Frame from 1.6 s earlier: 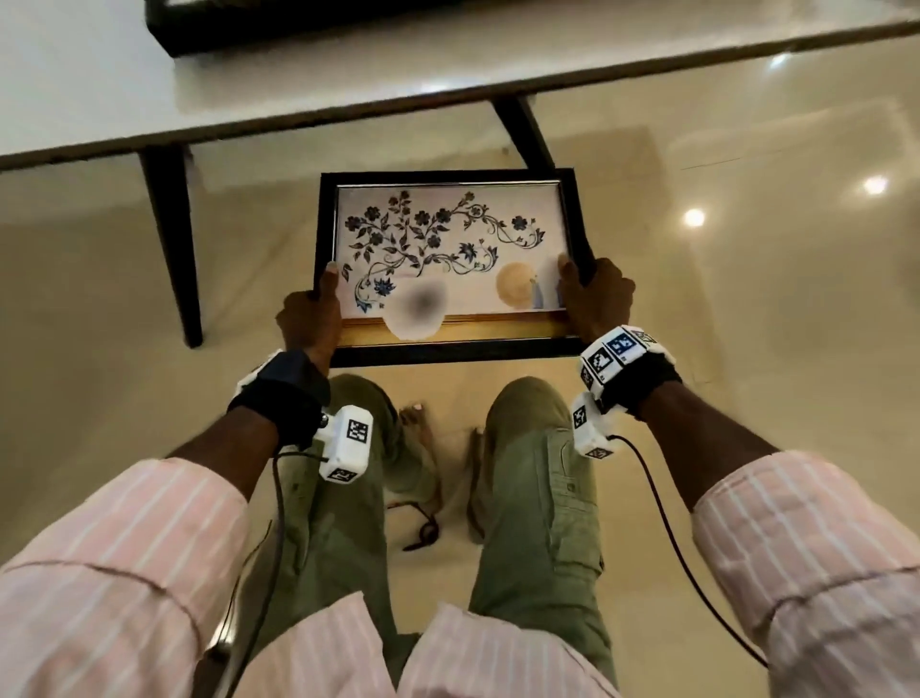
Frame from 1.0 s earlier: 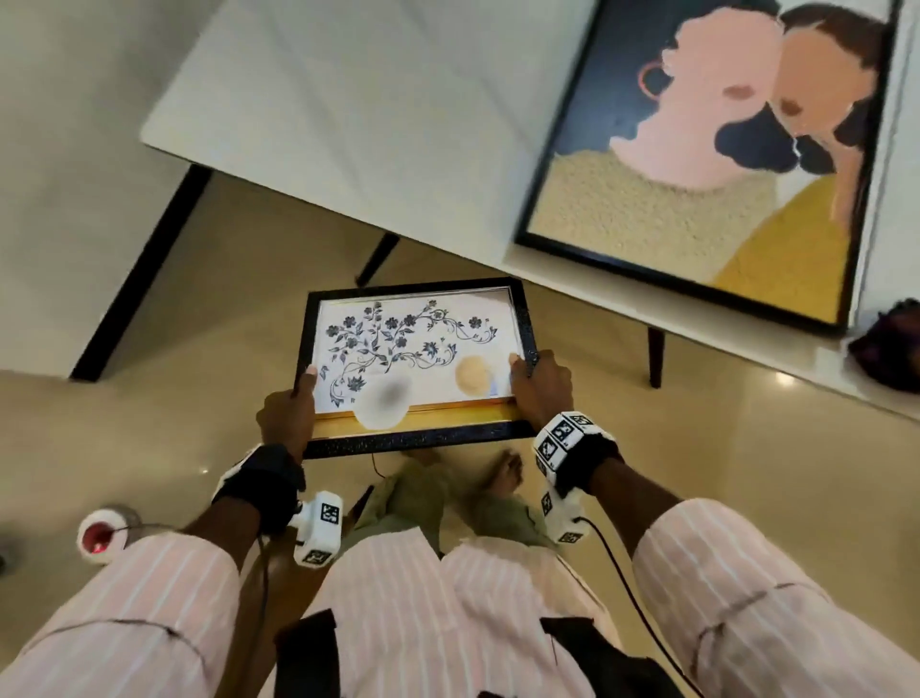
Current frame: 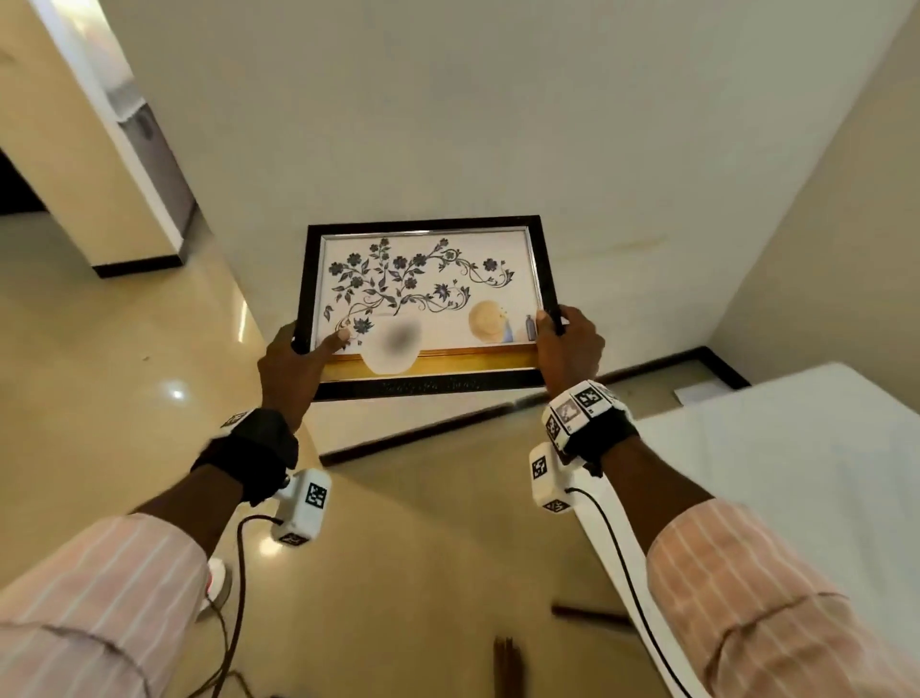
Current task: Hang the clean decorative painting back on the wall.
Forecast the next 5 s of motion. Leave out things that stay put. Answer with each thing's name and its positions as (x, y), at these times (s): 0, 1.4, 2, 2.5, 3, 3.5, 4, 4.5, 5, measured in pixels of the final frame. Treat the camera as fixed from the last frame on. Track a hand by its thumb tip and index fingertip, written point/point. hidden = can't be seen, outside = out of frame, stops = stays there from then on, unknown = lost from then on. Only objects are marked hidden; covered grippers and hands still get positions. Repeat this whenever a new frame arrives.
small black-framed floral vase painting: (427, 304) outside outside outside outside outside outside outside outside
left hand: (349, 331)/(329, 329) outside outside outside outside outside outside outside outside
right hand: (545, 312)/(550, 308) outside outside outside outside outside outside outside outside

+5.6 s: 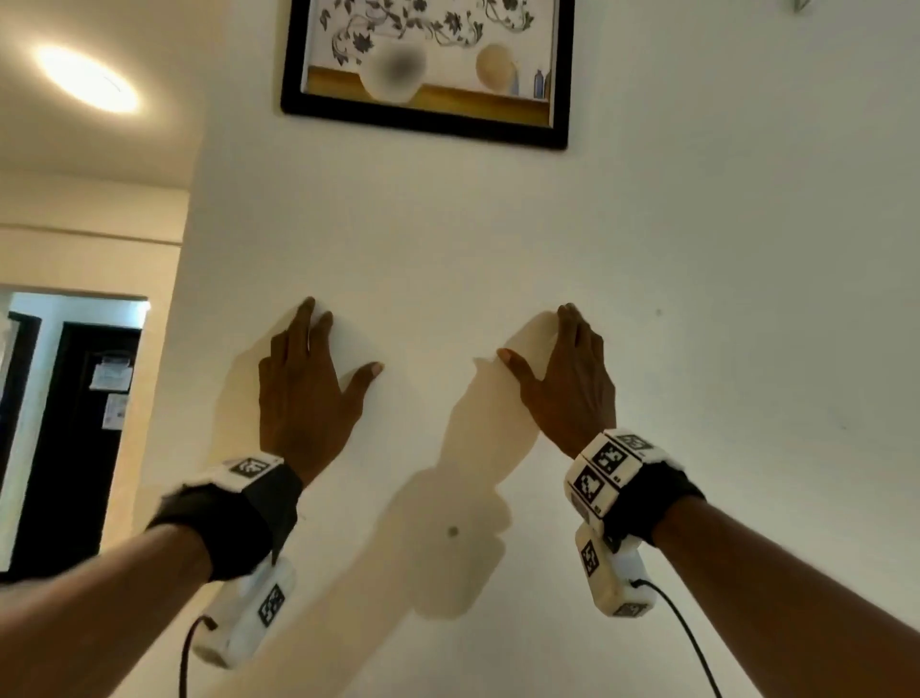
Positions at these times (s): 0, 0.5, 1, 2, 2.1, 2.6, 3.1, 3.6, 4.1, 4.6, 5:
left hand: (375, 358)/(325, 311) outside unknown
right hand: (507, 342)/(568, 301) outside unknown

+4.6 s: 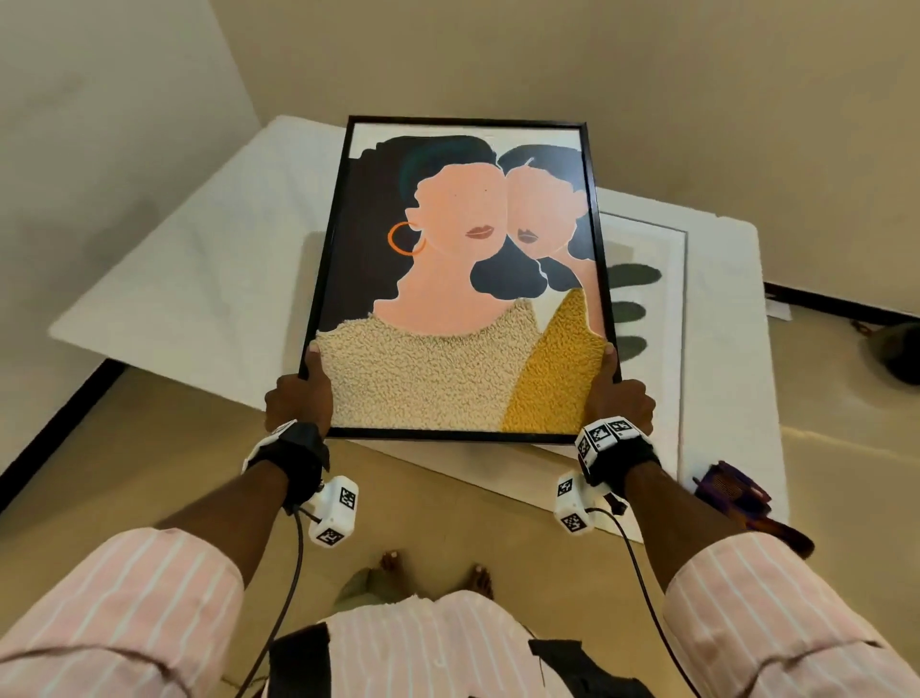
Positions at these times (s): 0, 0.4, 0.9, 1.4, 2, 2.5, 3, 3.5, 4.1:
black-framed painting of two women: (463, 268) (240, 242) outside outside hidden hidden hidden hidden hidden
left hand: (313, 346)/(301, 391) (69, 381)/(83, 435) outside outside unknown
right hand: (613, 345)/(616, 395) (416, 278)/(448, 321) (95, 152)/(184, 201) outside outside outside outside outside outside

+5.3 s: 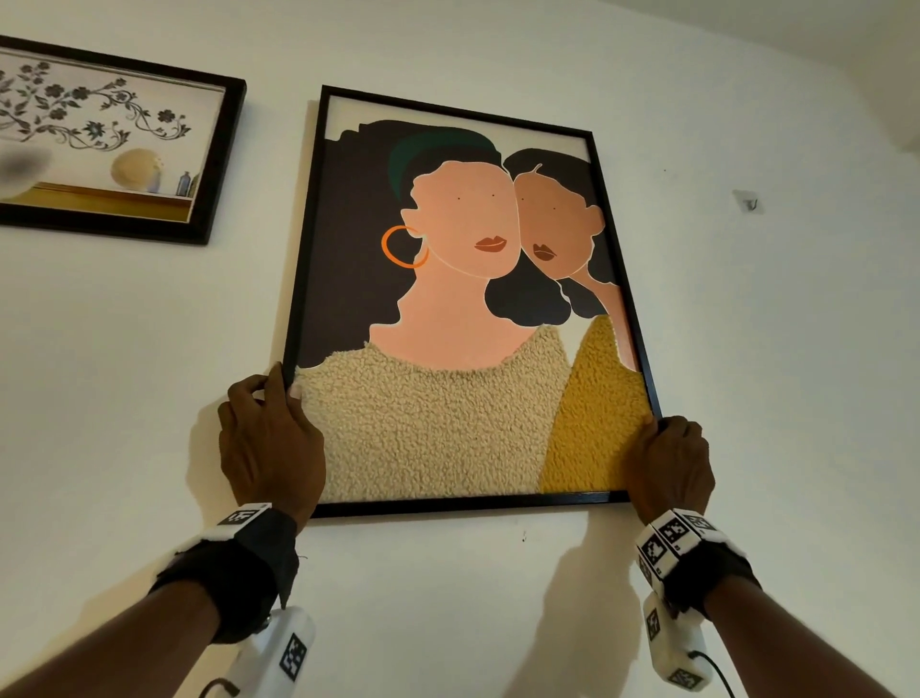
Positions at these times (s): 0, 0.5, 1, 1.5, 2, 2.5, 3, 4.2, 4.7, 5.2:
left hand: (289, 396)/(277, 374) (296, 390)/(276, 379) (292, 395)/(276, 392) (294, 393)/(278, 391) (297, 391)/(280, 389) (309, 390)/(283, 397) (302, 383)/(290, 387) (313, 381)/(286, 390) (318, 378)/(288, 392) (320, 374)/(286, 388)
right hand: (655, 421)/(662, 437) (657, 422)/(664, 437) (650, 419)/(664, 437) (643, 415)/(664, 436) (639, 417)/(669, 436) (645, 418)/(679, 436) (670, 425)/(673, 439) (655, 421)/(676, 449) (658, 425)/(685, 451) (667, 431)/(696, 459)

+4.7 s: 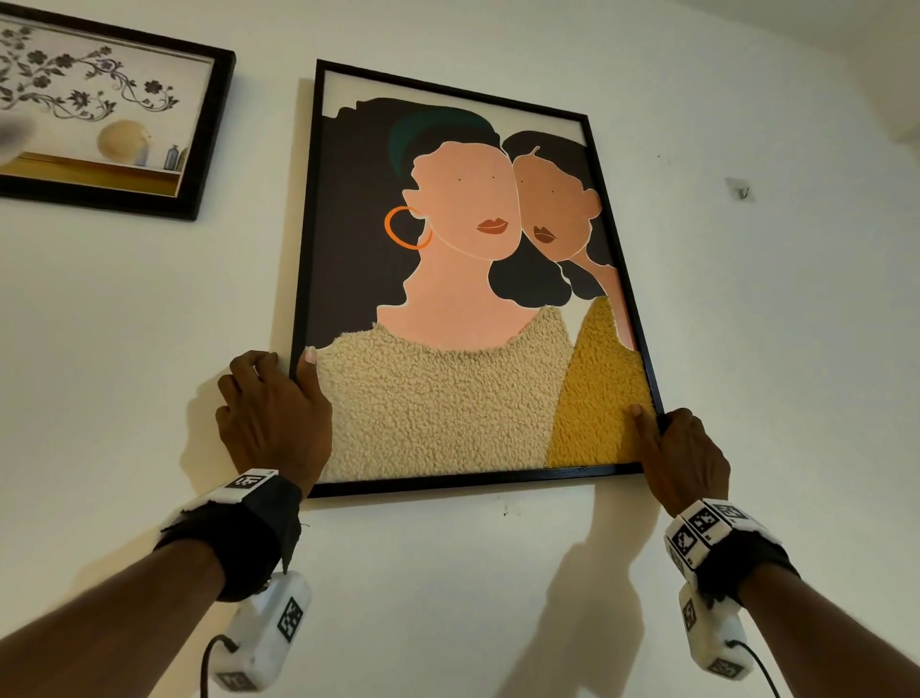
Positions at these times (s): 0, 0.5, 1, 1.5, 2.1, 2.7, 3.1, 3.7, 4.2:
left hand: (308, 356)/(278, 369) (310, 352)/(276, 366) (333, 360)/(296, 368) (433, 433)/(432, 425) outside unknown
right hand: (641, 408)/(666, 434) (649, 414)/(677, 442) (662, 422)/(694, 451) (690, 456)/(711, 478) outside unknown

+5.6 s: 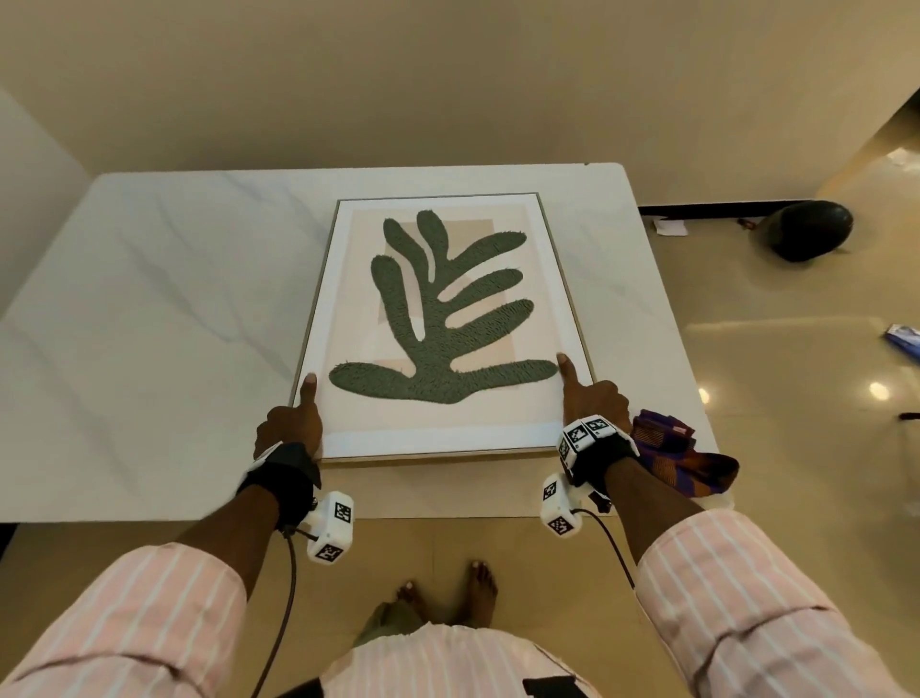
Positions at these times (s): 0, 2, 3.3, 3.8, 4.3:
framed green leaf painting: (443, 317) outside outside outside hidden
left hand: (310, 378)/(286, 424) outside outside unknown
right hand: (563, 356)/(587, 403) outside outside outside outside

